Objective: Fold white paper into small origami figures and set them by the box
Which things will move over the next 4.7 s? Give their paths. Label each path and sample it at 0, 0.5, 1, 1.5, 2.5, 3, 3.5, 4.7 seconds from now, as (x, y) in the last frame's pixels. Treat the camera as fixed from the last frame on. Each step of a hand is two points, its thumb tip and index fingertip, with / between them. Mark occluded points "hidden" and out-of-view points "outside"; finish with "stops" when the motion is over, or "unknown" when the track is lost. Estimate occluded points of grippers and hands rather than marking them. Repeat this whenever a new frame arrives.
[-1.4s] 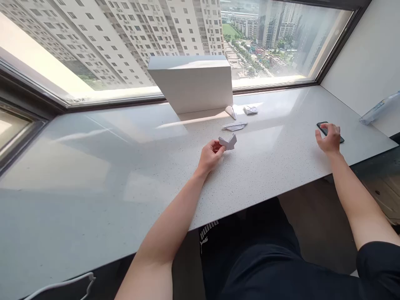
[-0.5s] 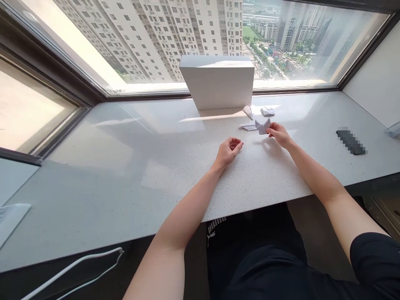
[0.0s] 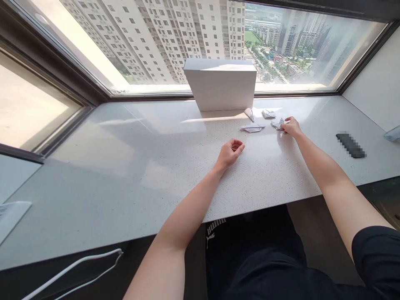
left hand: (246, 145)/(242, 146) (247, 145)/(242, 146) (246, 145)/(241, 146) (246, 145)/(240, 146) (238, 150)/(238, 148) (236, 146)/(236, 147) (238, 145)/(235, 147) (234, 140)/(232, 139)
right hand: (279, 127)/(283, 121) (280, 126)/(279, 126) (276, 125)/(277, 127) (275, 128)/(277, 125) (240, 152)/(238, 151) (272, 119)/(270, 117) (261, 111)/(266, 108) (246, 157)/(232, 155)

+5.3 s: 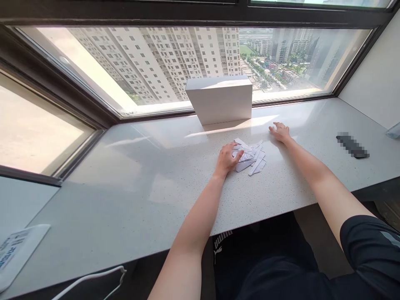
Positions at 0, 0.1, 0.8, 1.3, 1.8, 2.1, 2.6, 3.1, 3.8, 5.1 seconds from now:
pile of white origami pieces: (250, 157) (250, 157) (246, 163) (247, 161) (248, 158) (243, 152) (242, 154) (249, 155) (244, 156) (246, 156)
left hand: (242, 150)/(239, 146) (242, 150)/(239, 145) (243, 152)/(241, 147) (252, 174)/(245, 151) (235, 161)/(239, 153) (232, 158)/(235, 146) (227, 151)/(228, 142) (245, 157)/(236, 142) (246, 166)/(244, 151) (242, 164)/(243, 144)
right hand: (269, 126)/(271, 123) (262, 130)/(263, 126) (245, 175)/(236, 156) (249, 156)/(242, 153) (252, 168)/(246, 147) (249, 161)/(243, 148) (252, 147)/(250, 145) (259, 135)/(251, 132) (252, 158)/(245, 154) (259, 138)/(252, 131)

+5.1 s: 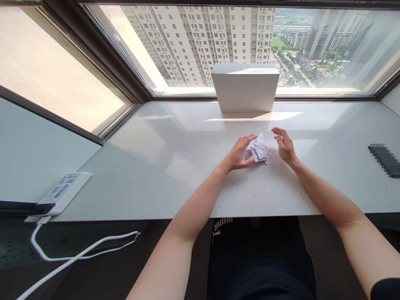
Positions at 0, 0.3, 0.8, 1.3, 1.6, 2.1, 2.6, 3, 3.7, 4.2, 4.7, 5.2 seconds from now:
pile of white origami pieces: (258, 150) (257, 152) (259, 148) (259, 145) (255, 146) (255, 152) (257, 149) (256, 150) (229, 142) (180, 138) (174, 142) (167, 146)
left hand: (253, 157)/(258, 138) (262, 168)/(258, 144) (251, 156)/(257, 142) (254, 145)/(250, 132) (253, 143)/(242, 124) (258, 144)/(250, 129) (267, 164)/(264, 144) (266, 168)/(265, 148) (240, 144)/(235, 136) (194, 139)/(182, 134) unknown
right hand: (275, 134)/(270, 126) (257, 166)/(253, 142) (266, 155)/(256, 143) (265, 142)/(265, 139) (257, 156)/(256, 140) (254, 171)/(250, 144) (258, 166)/(259, 138) (265, 167)/(260, 140) (270, 140)/(268, 139) (271, 139)/(267, 138) (271, 139)/(267, 137) (276, 140)/(276, 135)

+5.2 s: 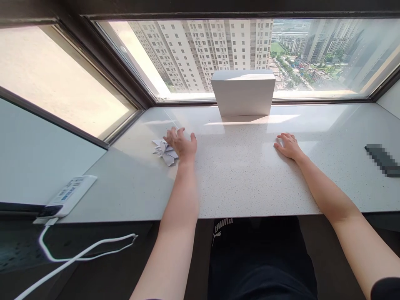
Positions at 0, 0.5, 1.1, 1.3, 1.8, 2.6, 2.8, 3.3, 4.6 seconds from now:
pile of white origami pieces: (168, 150) (168, 150) (168, 150) (168, 150) (168, 146) (223, 141) (246, 146) (260, 157) (257, 166)
left hand: (195, 135)/(189, 130) (234, 146)/(231, 139) (234, 146)/(231, 138) (234, 146)/(231, 138) (176, 135)/(168, 132) (229, 143)/(219, 135) (252, 154)/(244, 141) (260, 165)/(260, 149) (255, 144)/(253, 146)
right hand: (274, 142)/(274, 137) (271, 145)/(275, 136) (271, 145)/(274, 137) (271, 145)/(274, 137) (271, 145)/(274, 136) (271, 145)/(274, 137) (271, 145)/(274, 137) (271, 144)/(271, 137) (261, 146)/(263, 153)

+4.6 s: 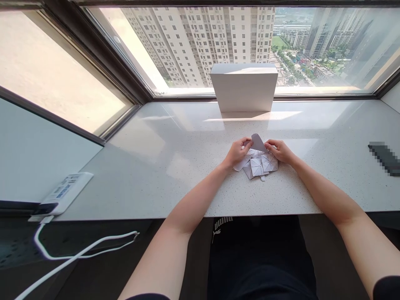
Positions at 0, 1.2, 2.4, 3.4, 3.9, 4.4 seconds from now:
pile of white origami pieces: (258, 163) (258, 163) (253, 165) (265, 167) stops
fan-shaped white folded paper petals: (258, 143) (256, 136) (242, 129) (240, 129) (254, 135) (254, 133)
left hand: (256, 141)/(254, 144) (261, 147)/(258, 147) (249, 135)/(245, 139) (245, 136)/(244, 139) (258, 143)/(257, 145) (256, 141)/(254, 144)
right hand: (262, 144)/(264, 150) (256, 146)/(258, 148) (252, 162)/(248, 164) (255, 156)/(252, 159) (256, 144)/(261, 145) (257, 148)/(260, 146)

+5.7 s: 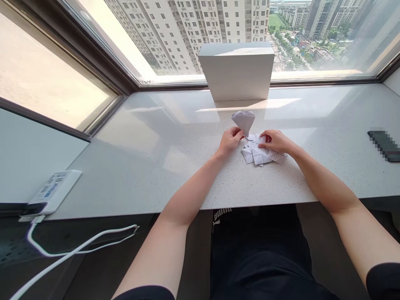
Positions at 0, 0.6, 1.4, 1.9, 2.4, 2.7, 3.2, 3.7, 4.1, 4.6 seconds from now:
pile of white origami pieces: (261, 152) (259, 151) (259, 151) (259, 151) (259, 151) (259, 151) (253, 151) (253, 155) stops
long flat white folded paper: hidden (264, 130) (264, 138) (263, 141) (269, 127) (257, 143) (257, 145) (254, 153) (255, 156) (255, 156)
right hand: (257, 146)/(258, 139) (265, 123)/(270, 120) (265, 140)/(265, 137) (265, 149)/(266, 143) (264, 133)/(266, 130) (259, 143)/(257, 142) (253, 158)/(247, 138) (253, 151)/(249, 147) (259, 145)/(257, 142) (259, 143)/(257, 141)

